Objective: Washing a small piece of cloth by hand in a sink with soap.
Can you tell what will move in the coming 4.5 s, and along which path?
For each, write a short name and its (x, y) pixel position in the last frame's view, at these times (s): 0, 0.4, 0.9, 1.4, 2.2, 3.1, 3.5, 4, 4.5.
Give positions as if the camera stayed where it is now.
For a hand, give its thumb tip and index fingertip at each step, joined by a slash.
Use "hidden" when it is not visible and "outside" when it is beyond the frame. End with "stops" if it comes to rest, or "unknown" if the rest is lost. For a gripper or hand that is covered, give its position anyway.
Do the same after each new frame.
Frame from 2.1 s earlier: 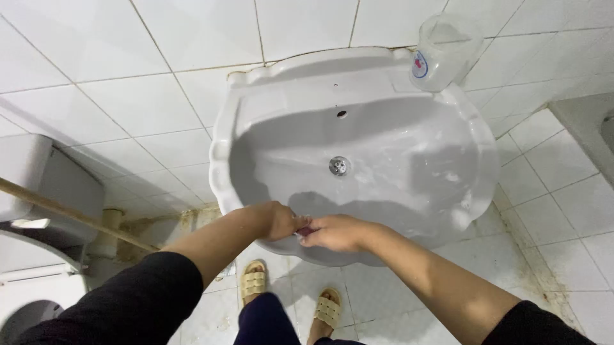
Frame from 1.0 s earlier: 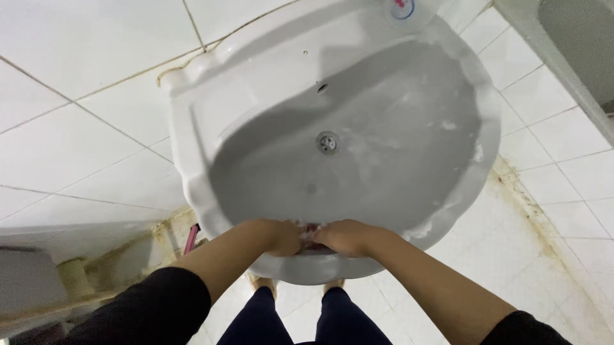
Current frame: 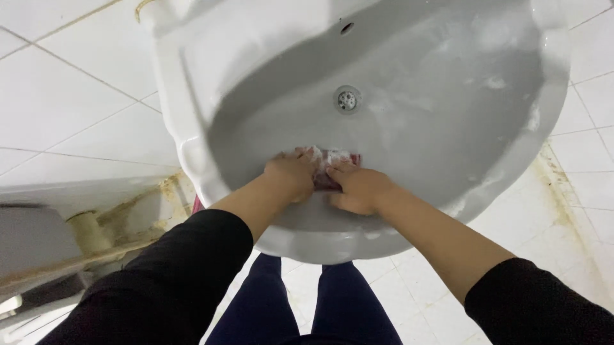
small red soapy cloth: (327, 170) (326, 185) (324, 196) (330, 205) (314, 192) (315, 160) (324, 170) (313, 198) (303, 213)
left hand: (307, 183)/(316, 158) (317, 196)/(316, 188) (309, 189)/(306, 192) (319, 205)/(295, 206) (290, 199)/(296, 189) (298, 173)/(305, 150) (305, 182)/(305, 178) (319, 193)/(301, 182) (306, 210)/(303, 202)
right hand: (330, 199)/(329, 167) (343, 206)/(345, 209) (356, 199)/(357, 205) (345, 197)/(352, 209) (321, 209)/(320, 202) (319, 184)/(321, 158) (327, 189)/(327, 189) (318, 194)/(327, 205) (310, 219)/(310, 216)

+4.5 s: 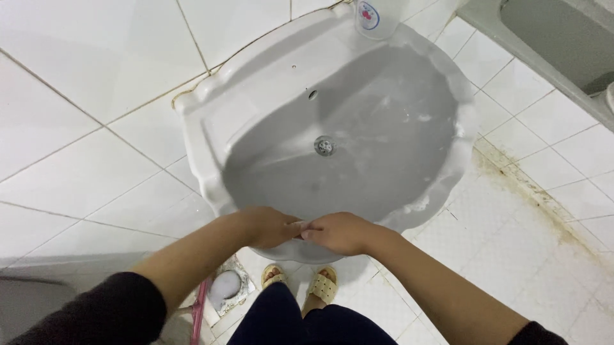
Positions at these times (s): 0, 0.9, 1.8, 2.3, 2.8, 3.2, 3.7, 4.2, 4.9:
small red soapy cloth: (301, 233) (295, 226) (301, 202) (299, 202) (293, 216) (291, 220) (281, 228) (255, 231) (261, 210)
left hand: (303, 229)/(301, 226) (284, 232)/(283, 232) (282, 204)/(300, 195) (288, 209)/(291, 197) (291, 212)/(280, 210) (285, 216)/(285, 219) (277, 222)/(272, 223) (253, 228)/(243, 223) (236, 212)/(240, 206)
right hand: (306, 234)/(307, 235) (304, 236)/(305, 243) (314, 227)/(308, 205) (298, 223)/(297, 217) (295, 209)/(301, 225) (300, 222)/(302, 227) (283, 229)/(295, 239) (266, 232)/(273, 239) (242, 215)/(252, 215)

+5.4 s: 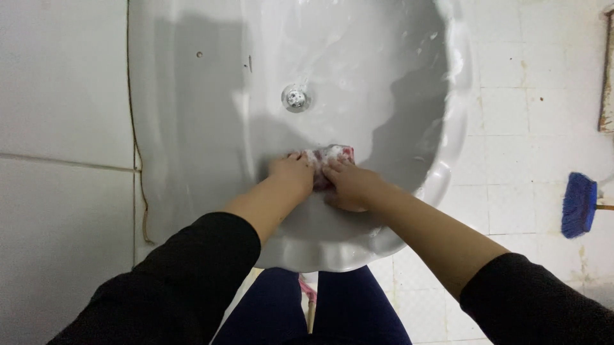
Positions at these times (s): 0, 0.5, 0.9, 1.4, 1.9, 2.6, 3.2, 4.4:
small red soapy cloth: (323, 166) (328, 177) (329, 197) (345, 207) (342, 210) (299, 218) (295, 202) (280, 229)
left hand: (305, 182)/(310, 164) (314, 187)/(309, 184) (327, 191)/(307, 194) (338, 208)/(328, 213) (350, 212)/(330, 206) (292, 224)/(278, 211) (272, 208)/(271, 202) (265, 220)/(263, 217)
right hand: (328, 200)/(326, 166) (320, 204)/(326, 183) (333, 200)/(340, 202) (368, 205)/(365, 204) (361, 212)/(368, 207) (311, 225)/(303, 222) (306, 224)/(298, 194) (296, 237)/(301, 238)

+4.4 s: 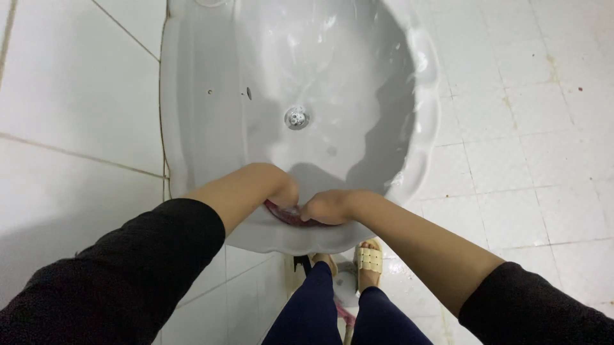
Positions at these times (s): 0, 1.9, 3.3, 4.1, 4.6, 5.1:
small red soapy cloth: (293, 216) (327, 189) (328, 130) (330, 164) (334, 165) (341, 155)
left hand: (280, 209)/(280, 209) (319, 199)/(315, 186) (316, 150)/(321, 124) (319, 179)/(320, 178) (334, 164)/(334, 168) (345, 171)/(351, 164)
right hand: (303, 219)/(311, 223) (325, 202)/(328, 184) (328, 157)/(331, 127) (323, 189)/(331, 165) (327, 172)/(349, 160) (340, 177)/(344, 147)

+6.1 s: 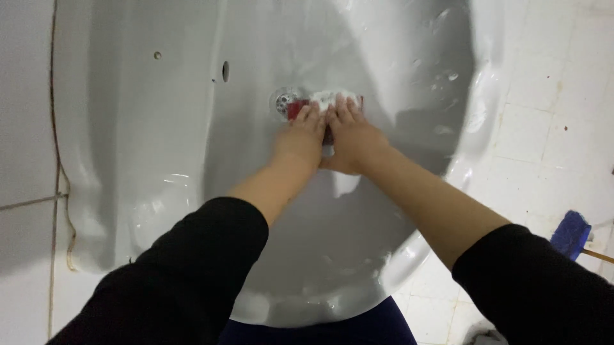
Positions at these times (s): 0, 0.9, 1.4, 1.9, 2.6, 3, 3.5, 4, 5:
small red soapy cloth: (325, 115) (364, 145) (379, 221) (382, 193) (379, 81) (370, 57) (360, 27) (387, 60) (424, 112)
left hand: (313, 149)/(323, 111) (364, 178)/(363, 143) (386, 206)/(380, 215) (391, 179)/(394, 169) (390, 119)/(378, 81) (380, 101)/(366, 56) (377, 73)/(359, 29) (388, 87)/(382, 79) (421, 105)/(419, 108)
right hand: (316, 169)/(332, 106) (369, 199)/(364, 130) (399, 246)/(398, 197) (405, 212)/(405, 167) (384, 129)/(386, 61) (374, 110)/(376, 39) (371, 90)/(366, 11) (414, 117)/(395, 56) (443, 108)/(443, 84)

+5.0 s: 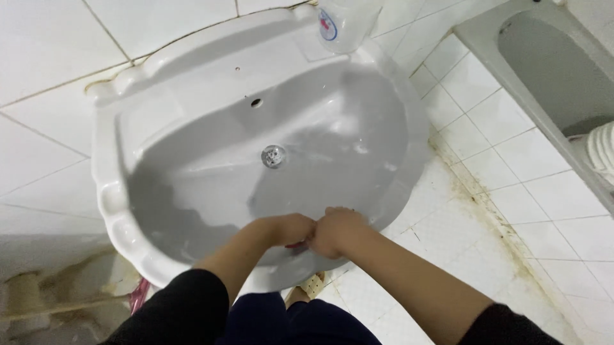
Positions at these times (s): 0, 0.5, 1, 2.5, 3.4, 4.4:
small red soapy cloth: (306, 241) (338, 209) (353, 175) (347, 111) (354, 125) (323, 76)
left hand: (311, 238)/(312, 242) (331, 243)/(352, 223) (352, 200)/(357, 183) (350, 128)/(351, 119) (342, 121)/(341, 130) (313, 64)/(313, 67)
right hand: (308, 241)/(327, 234) (342, 225)/(348, 196) (342, 206)/(360, 167) (362, 137)/(353, 107) (354, 105)/(365, 98) (329, 60)/(328, 70)

